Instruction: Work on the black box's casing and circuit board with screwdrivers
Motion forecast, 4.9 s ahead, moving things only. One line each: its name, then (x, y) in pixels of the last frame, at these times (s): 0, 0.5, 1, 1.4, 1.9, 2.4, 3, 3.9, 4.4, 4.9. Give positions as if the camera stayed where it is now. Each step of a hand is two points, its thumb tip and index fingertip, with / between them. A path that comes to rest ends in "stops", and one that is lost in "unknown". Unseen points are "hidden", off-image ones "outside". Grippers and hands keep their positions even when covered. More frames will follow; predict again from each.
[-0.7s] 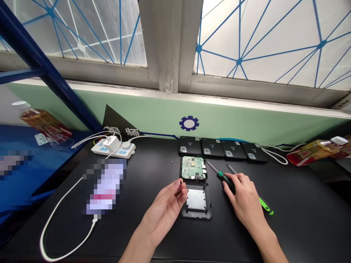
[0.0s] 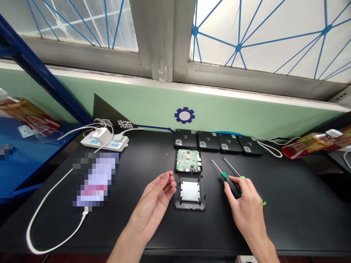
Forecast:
large lime green and black screwdriver: (242, 179) (242, 180) (239, 195) (217, 217) (215, 215) (219, 213) (240, 189) (213, 166) (213, 168) (212, 169)
tiny black screw: (172, 174) (171, 175) (169, 179) (173, 188) (173, 193) (180, 193) (200, 202) (200, 183) stops
left hand: (169, 176)/(170, 173) (169, 176)/(168, 175) (168, 178)/(168, 179) (174, 185)/(176, 187) (175, 190)/(175, 190) (180, 192)/(180, 194) (201, 205)/(199, 204) (200, 184)/(198, 188) (200, 184)/(196, 190) (201, 183)/(193, 191)
right hand: (226, 182)/(228, 180) (240, 181)/(247, 173) (243, 206)/(248, 200) (224, 228)/(227, 225) (223, 224)/(225, 221) (232, 219)/(235, 206) (255, 172)/(250, 177) (208, 177)/(218, 175) (208, 176)/(224, 178) (202, 174)/(223, 179)

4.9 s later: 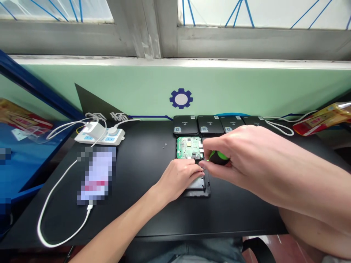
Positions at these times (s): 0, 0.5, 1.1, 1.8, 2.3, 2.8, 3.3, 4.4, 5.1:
large lime green and black screwdriver: (213, 156) (216, 153) (210, 162) (210, 163) (209, 161) (212, 160) (212, 164) (214, 165) (209, 165)
left hand: (203, 171)/(196, 179) (200, 171)/(200, 175) (200, 179)/(199, 174) (200, 189)/(197, 174) (200, 188)/(196, 173) (200, 189)/(199, 171) (200, 189)/(199, 174) stops
right hand: (203, 163)/(227, 166) (202, 155)/(224, 160) (209, 159)/(219, 159) (213, 155)/(221, 158) (213, 151)/(220, 156) (218, 151)/(221, 159) (214, 160)/(217, 160) (220, 160)/(218, 163) (214, 164)/(211, 163)

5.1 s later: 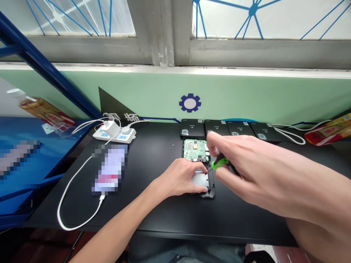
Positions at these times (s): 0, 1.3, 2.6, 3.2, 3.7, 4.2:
large lime green and black screwdriver: (216, 164) (215, 164) (214, 164) (215, 163) (220, 127) (225, 86)
left hand: (205, 188)/(204, 176) (206, 191)/(205, 175) (205, 190)/(202, 177) (205, 190)/(202, 174) (210, 172)/(206, 167) (175, 140)/(183, 137)
right hand: (220, 163)/(217, 163) (215, 164)/(218, 160) (220, 170)/(206, 150) (212, 165)/(223, 165) unknown

